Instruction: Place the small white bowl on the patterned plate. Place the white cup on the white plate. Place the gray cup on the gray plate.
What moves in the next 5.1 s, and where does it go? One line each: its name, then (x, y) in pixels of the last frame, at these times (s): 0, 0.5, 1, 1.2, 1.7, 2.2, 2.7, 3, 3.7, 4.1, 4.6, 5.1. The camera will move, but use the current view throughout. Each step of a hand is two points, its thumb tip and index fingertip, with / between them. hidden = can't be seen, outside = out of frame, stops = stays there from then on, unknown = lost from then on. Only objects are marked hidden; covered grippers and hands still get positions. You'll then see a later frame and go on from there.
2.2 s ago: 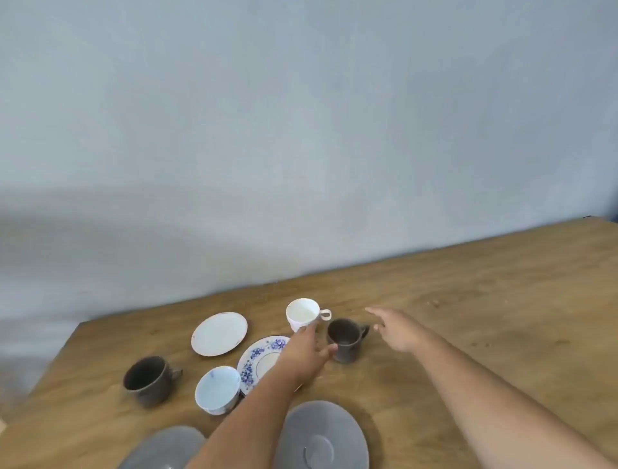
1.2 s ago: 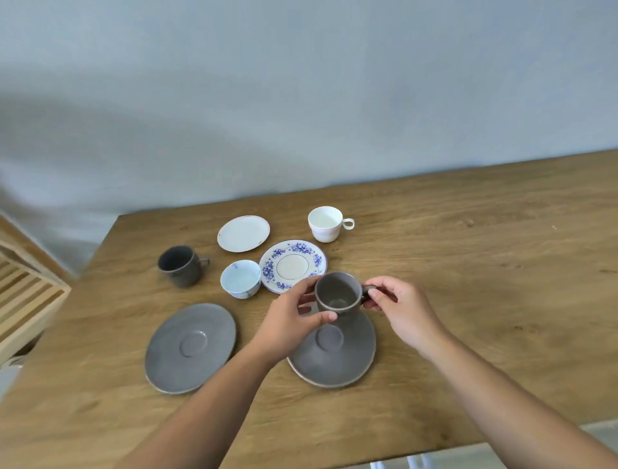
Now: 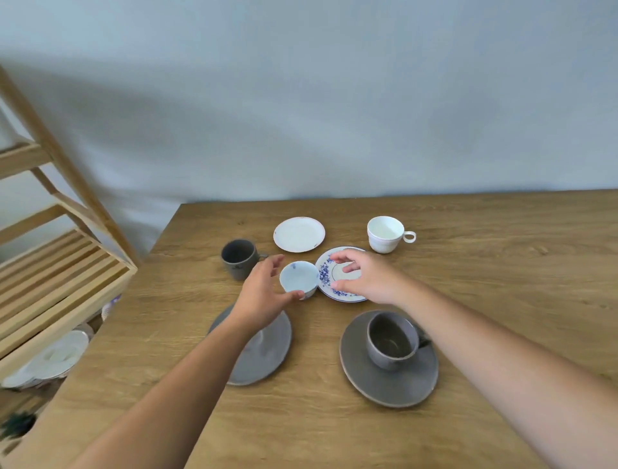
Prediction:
small white bowl: (299, 279) (301, 272) (350, 256) (351, 261) stops
white cup: (385, 234) (385, 234) (385, 234) (385, 234) (385, 234) (385, 233) (354, 207) (303, 207) (300, 221) stops
left hand: (305, 294)/(283, 256) (305, 291)/(294, 256) (352, 271)/(341, 236) (352, 275)/(341, 240) (359, 269)/(342, 228) (385, 248)/(378, 221) (358, 223)/(349, 199) (308, 221)/(296, 199) (304, 235)/(291, 213) (286, 207)/(268, 179) (238, 276)/(233, 245) (235, 282)/(228, 253)
right hand: (329, 285)/(329, 260) (313, 290)/(308, 264) (357, 275)/(353, 249) (358, 280)/(354, 253) (375, 271)/(373, 253) (407, 239)/(403, 236) (379, 208)/(372, 208) (325, 208)/(321, 208) (319, 221)/(315, 222) (310, 203)/(310, 190) (261, 259)/(260, 253) (261, 264)/(251, 261)

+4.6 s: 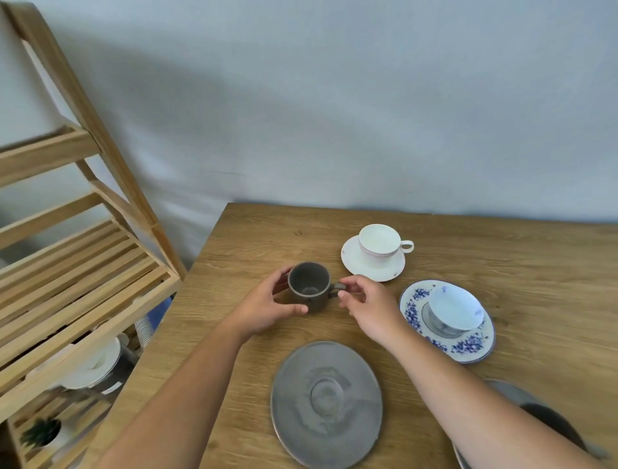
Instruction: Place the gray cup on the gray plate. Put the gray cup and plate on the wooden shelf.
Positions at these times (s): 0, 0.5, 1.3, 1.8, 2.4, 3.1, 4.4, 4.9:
gray cup: (310, 285) (313, 305) (326, 388) (322, 379) (295, 389) (42, 425) outside outside
gray plate: (326, 403) (326, 403) (326, 403) (326, 403) (300, 405) (83, 434) outside outside
left hand: (311, 314)/(300, 268) (323, 334)/(305, 286) (335, 429)/(317, 365) (277, 401)/(262, 388) (256, 426)/(248, 416) outside outside outside
right hand: (338, 293)/(335, 284) (350, 308)/(339, 305) (366, 390)/(354, 389) (383, 387)/(376, 385) (351, 390)/(349, 389) (112, 415)/(107, 415) (7, 325)/(10, 323) outside

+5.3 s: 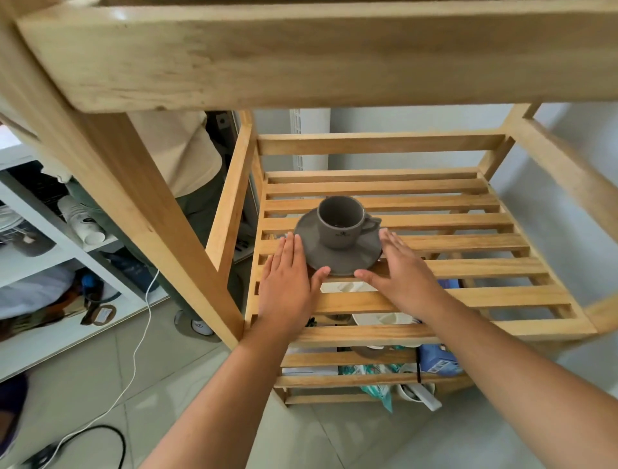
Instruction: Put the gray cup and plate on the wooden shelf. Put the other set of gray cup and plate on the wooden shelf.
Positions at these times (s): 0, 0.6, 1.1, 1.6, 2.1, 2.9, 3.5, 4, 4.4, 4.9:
gray cup: hidden hidden hidden hidden hidden hidden hidden outside outside (465, 246)
gray cup: (341, 221) (327, 182) stops
gray plate: (338, 245) (324, 203) stops
gray plate: hidden hidden hidden hidden hidden hidden hidden outside (592, 387) (459, 268)
left hand: (326, 262)/(294, 228) (315, 217)/(289, 196) (333, 236)/(312, 204) outside/(609, 344) unknown
right hand: (353, 269)/(380, 222) (340, 222)/(364, 188) (392, 222)/(399, 198) outside unknown

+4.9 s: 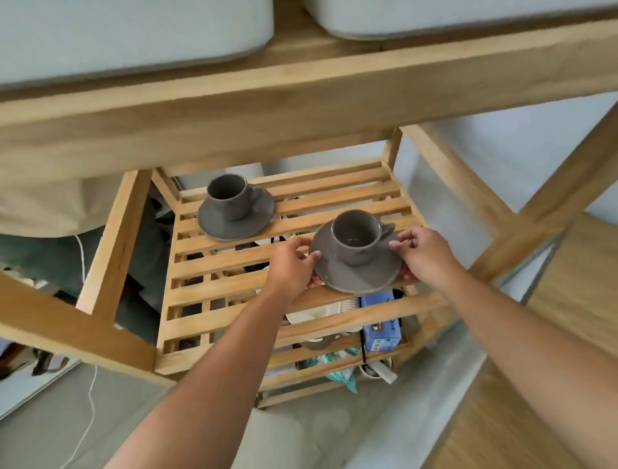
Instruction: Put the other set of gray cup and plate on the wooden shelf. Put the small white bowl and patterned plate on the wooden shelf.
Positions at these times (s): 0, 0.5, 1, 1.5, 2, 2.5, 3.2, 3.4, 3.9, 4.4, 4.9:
gray cup: (355, 237) (354, 230) (348, 216) (333, 180) stops
small white bowl: hidden hidden hidden hidden hidden hidden hidden hidden outside outside (582, 431)
gray plate: (355, 257) (352, 251) (346, 236) (332, 198) stops
blue floral patterned plate: hidden hidden hidden hidden hidden hidden hidden hidden outside outside (562, 456)
left hand: (317, 251)/(315, 243) (316, 240)/(300, 229) (341, 260)/(305, 224) (329, 219)/(297, 190) (331, 215)/(301, 186) (362, 239)/(340, 191) outside outside outside outside (490, 418)/(489, 401)
right hand: (391, 239)/(394, 242) (384, 237)/(395, 223) (363, 259)/(383, 216) (348, 215)/(359, 187) (351, 210)/(364, 189) (413, 232)/(425, 201) unknown

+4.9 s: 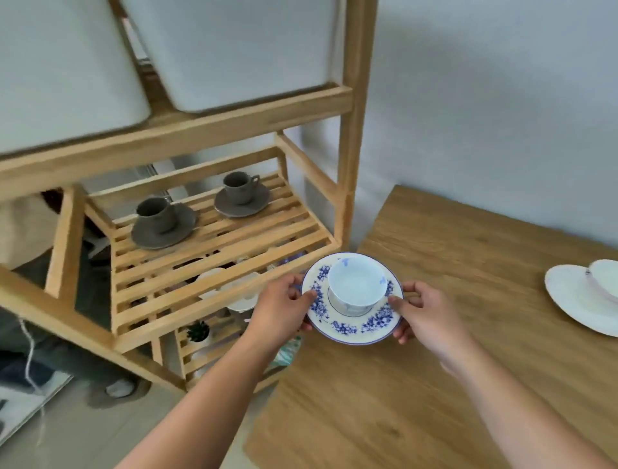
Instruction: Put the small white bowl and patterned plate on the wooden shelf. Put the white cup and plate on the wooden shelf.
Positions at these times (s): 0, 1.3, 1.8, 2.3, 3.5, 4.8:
small white bowl: (356, 283) (170, 268) (163, 270) stops
white cup: (605, 280) (605, 280) (605, 280) (605, 280) (602, 285) (255, 248)
blue floral patterned plate: (352, 300) (170, 278) stops
white plate: (586, 300) (586, 300) (586, 300) (586, 300) (579, 300) (262, 260)
left hand: (312, 289)/(315, 283) (135, 285)/(133, 287) (182, 261)/(164, 251) (440, 271)/(432, 255) (540, 282)/(540, 271) (233, 260)/(231, 249)
right hand: (390, 297)/(388, 295) (195, 260)/(198, 260) (250, 245)/(250, 247) (508, 312)/(508, 311) outside (288, 248)/(286, 250)

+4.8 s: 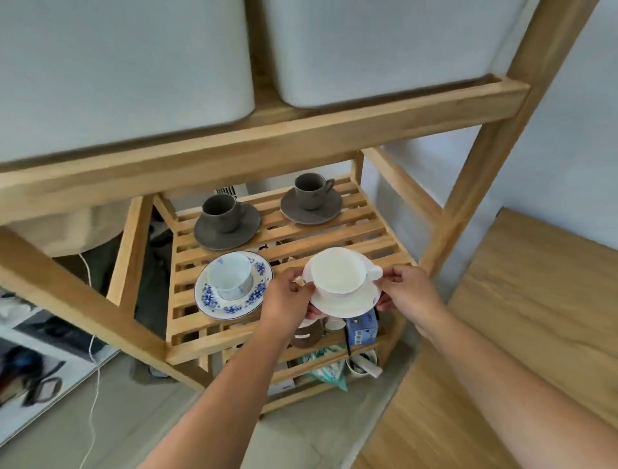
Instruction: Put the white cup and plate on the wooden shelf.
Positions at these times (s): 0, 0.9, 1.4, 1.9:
white cup: (338, 274) (334, 242) stops
white plate: (342, 287) (334, 253) stops
left hand: (309, 281)/(306, 267) (316, 254)/(306, 248) stops
right hand: (375, 277)/(371, 279) (357, 248)/(360, 245) (358, 244)/(360, 242) (363, 242)/(362, 241)

